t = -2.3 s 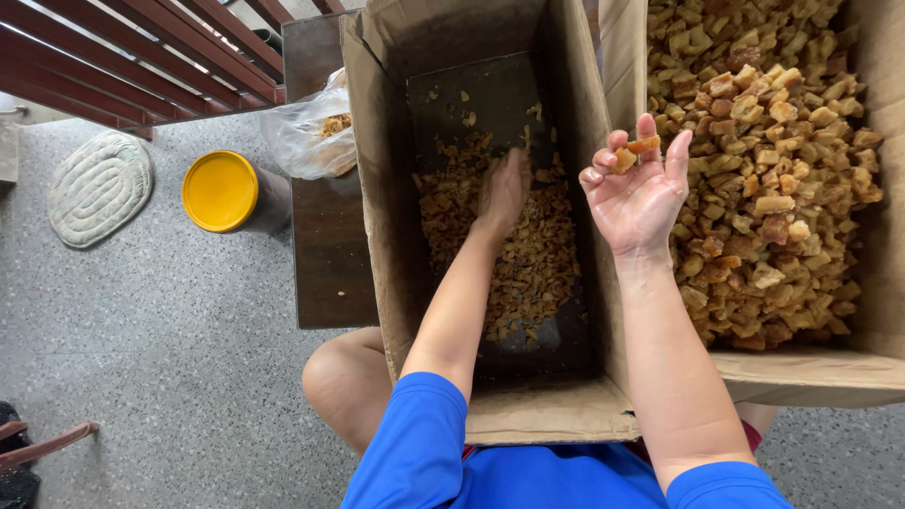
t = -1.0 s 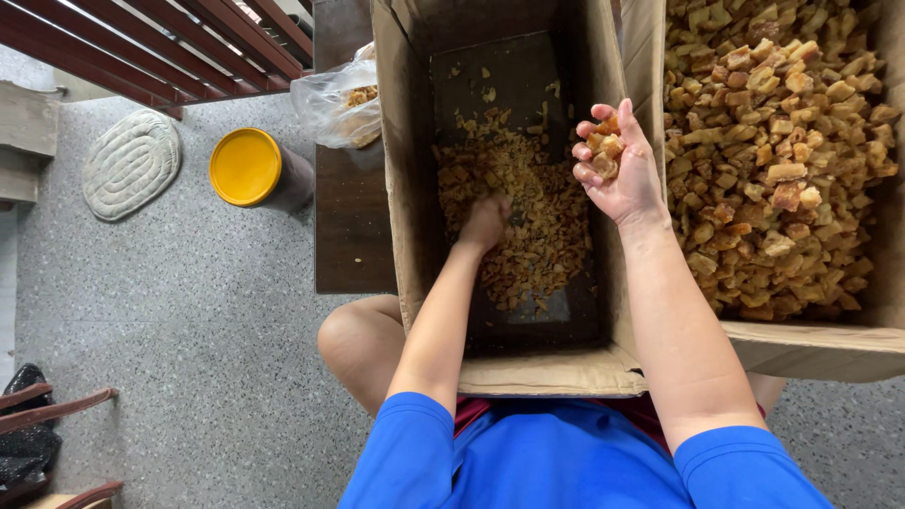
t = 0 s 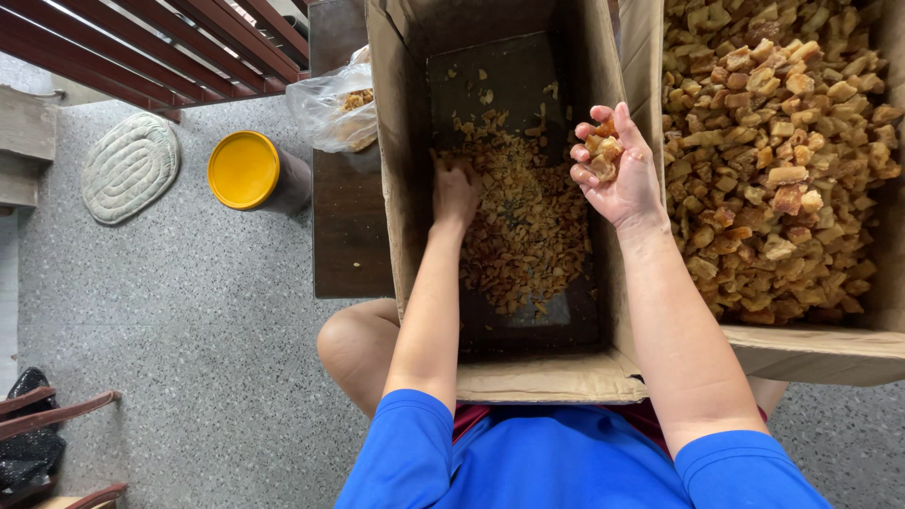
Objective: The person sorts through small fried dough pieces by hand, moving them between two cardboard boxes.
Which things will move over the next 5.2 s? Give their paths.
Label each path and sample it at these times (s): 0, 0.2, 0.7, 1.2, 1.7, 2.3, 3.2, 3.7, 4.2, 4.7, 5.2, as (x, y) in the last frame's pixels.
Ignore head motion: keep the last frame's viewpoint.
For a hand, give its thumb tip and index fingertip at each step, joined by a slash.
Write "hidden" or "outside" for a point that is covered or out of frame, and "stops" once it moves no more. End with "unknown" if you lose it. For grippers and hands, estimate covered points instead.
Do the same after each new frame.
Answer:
handful of fried dough pieces: (602, 151) (603, 152) (606, 153) (568, 188) (591, 161) (583, 158) (583, 164) (586, 157) (587, 151) (589, 157) (590, 160)
left hand: (476, 170)/(469, 164) (486, 211)/(488, 181) (492, 198)/(491, 179) (566, 167)/(576, 145) (520, 214)/(546, 202) (499, 177)/(506, 171) (506, 218)/(509, 211) (519, 185)/(514, 175) (564, 202)/(570, 177) (510, 182)/(507, 178) (506, 209)/(522, 199)
right hand: (628, 105)/(600, 116) (630, 105)/(602, 116) (631, 107)/(602, 118) (587, 130)/(552, 150) (602, 118)/(582, 126) (610, 116)/(579, 127) (602, 116)/(580, 132) (607, 114)/(581, 129) (596, 119)/(586, 121) stops

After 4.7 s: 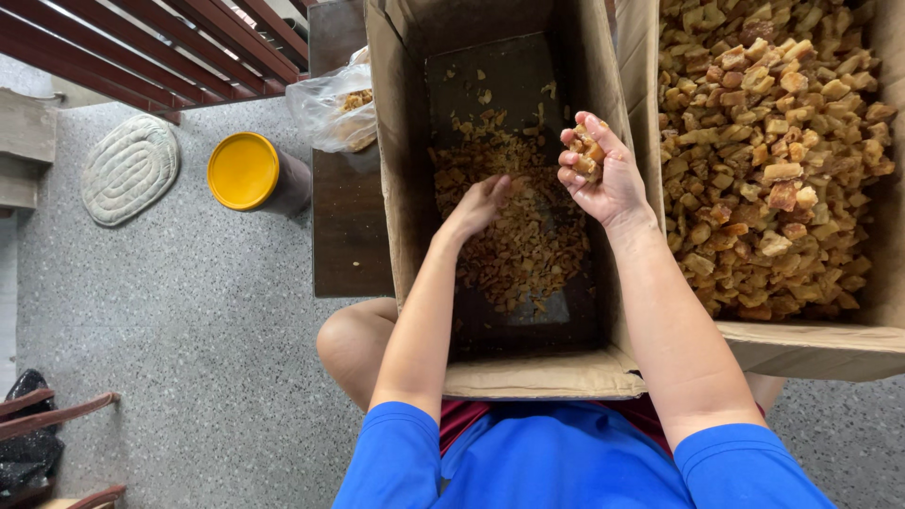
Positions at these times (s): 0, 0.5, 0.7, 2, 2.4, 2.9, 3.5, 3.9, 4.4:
handful of fried dough pieces: (585, 154) (586, 157) (586, 157) (599, 152) (589, 146) (585, 149) (561, 210) (564, 223) (566, 217)
left hand: (509, 181)/(506, 177) (505, 208)/(521, 198) (521, 237)/(529, 237) (542, 223)/(538, 213) (563, 191)/(564, 189) (514, 173)/(510, 160) (458, 164)/(447, 133) (459, 199)/(465, 177) (481, 189)/(497, 177)
right hand: (594, 117)/(584, 119) (598, 117)/(584, 123) (597, 116)/(583, 122) (615, 114)/(595, 116) (615, 105)/(591, 110) (611, 110)/(582, 118) (570, 166)/(556, 174) (576, 186)/(564, 193) (585, 182)/(562, 188)

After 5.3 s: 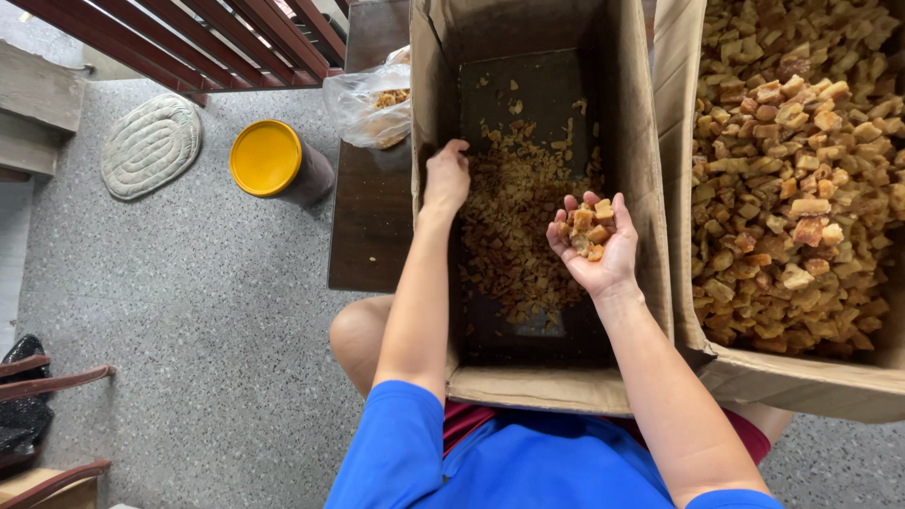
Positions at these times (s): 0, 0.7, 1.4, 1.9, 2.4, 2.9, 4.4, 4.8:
left hand: (461, 161)/(464, 146) (459, 165)/(453, 148) (502, 177)/(500, 177) (491, 171)/(497, 165) (506, 178)/(505, 175) (554, 190)/(562, 173) (517, 187)/(524, 173) (571, 217)/(581, 201)
right hand: (621, 195)/(592, 201) (623, 192)/(609, 197) (620, 199)/(602, 199) (626, 204)/(605, 203) (630, 203)/(608, 203) (635, 199)/(604, 194) (634, 195)/(611, 194) (629, 197)/(591, 194)

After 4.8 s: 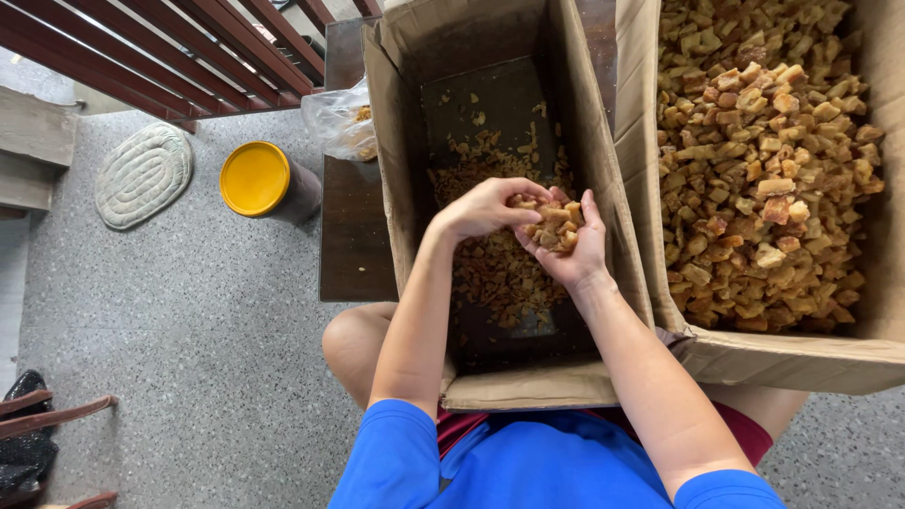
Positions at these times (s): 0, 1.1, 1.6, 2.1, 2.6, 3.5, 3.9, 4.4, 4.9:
handful of fried dough pieces: (554, 225) (844, 187) hidden hidden hidden hidden hidden hidden hidden
handful of fried dough pieces: hidden hidden hidden hidden (535, 149) (572, 174) (569, 174) (570, 182) (579, 181)
left hand: (537, 215)/(547, 200) (452, 220)/(445, 209) (441, 170)/(448, 158) (477, 159)/(482, 159) (522, 137)/(531, 126) (506, 136)/(517, 126) (506, 145)/(526, 128) (540, 145)/(531, 140) (459, 110)/(455, 94)
right hand: (593, 192)/(557, 192) (899, 146)/(845, 157) (595, 124)/(573, 120) (586, 130)/(565, 138) (581, 134)/(559, 143) (570, 153)/(566, 146) (572, 148)/(567, 146) (579, 148)/(569, 153) (581, 144)/(570, 161)

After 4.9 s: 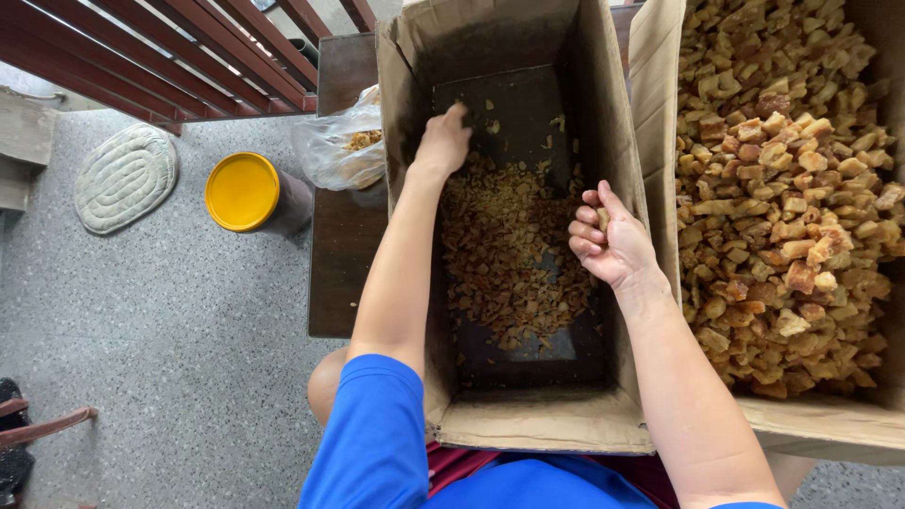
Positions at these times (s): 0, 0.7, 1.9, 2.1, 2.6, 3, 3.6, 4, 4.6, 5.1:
handful of fried dough pieces: (601, 221) (601, 219) (589, 212) (589, 208) (588, 206) (588, 205) (592, 203) (604, 198) (614, 207) (555, 302)
left hand: (471, 131)/(467, 112) (496, 150)/(493, 172) (449, 124)/(461, 121) (466, 154)/(474, 150) (463, 120)/(470, 105) (485, 132)/(488, 104) (553, 117)/(566, 111) (491, 170)/(505, 162) (472, 224)/(486, 213) (502, 259)/(532, 262)
right hand: (606, 181)/(592, 198) (605, 178)/(595, 199) (594, 180)/(582, 191) (593, 177)/(583, 186) (590, 177)/(582, 184) (589, 181)/(582, 187) (599, 174)/(585, 180) (612, 168)/(599, 175) (620, 179)/(605, 186) (575, 269)/(548, 273)

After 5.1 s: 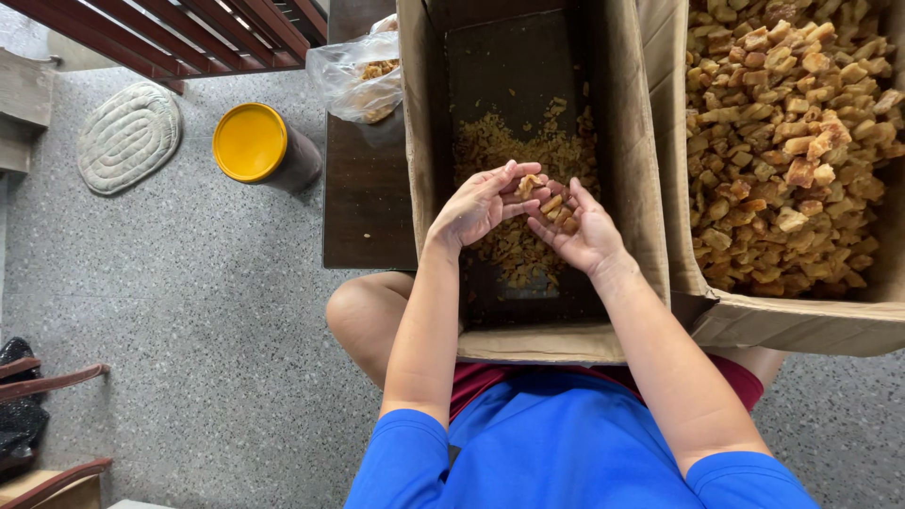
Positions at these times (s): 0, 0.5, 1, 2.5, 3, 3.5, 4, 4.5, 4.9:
handful of fried dough pieces: hidden hidden hidden hidden (595, 175) (596, 177) (599, 173) (590, 183) (614, 161)
left hand: (509, 163)/(537, 168) (525, 186)/(540, 170) (551, 226)/(555, 201) (540, 197)/(527, 198) (562, 238)/(561, 218) (549, 201)/(552, 198) (538, 223)/(553, 211) (559, 173)/(557, 163) (566, 247)/(578, 227)
right hand: (577, 178)/(552, 185) (574, 187)/(543, 191) (578, 195)/(535, 197) (571, 160)/(560, 160) (598, 148)/(592, 143) (599, 145)/(593, 144) (603, 144)/(592, 148) (599, 147)/(582, 154) (624, 131)/(603, 129)

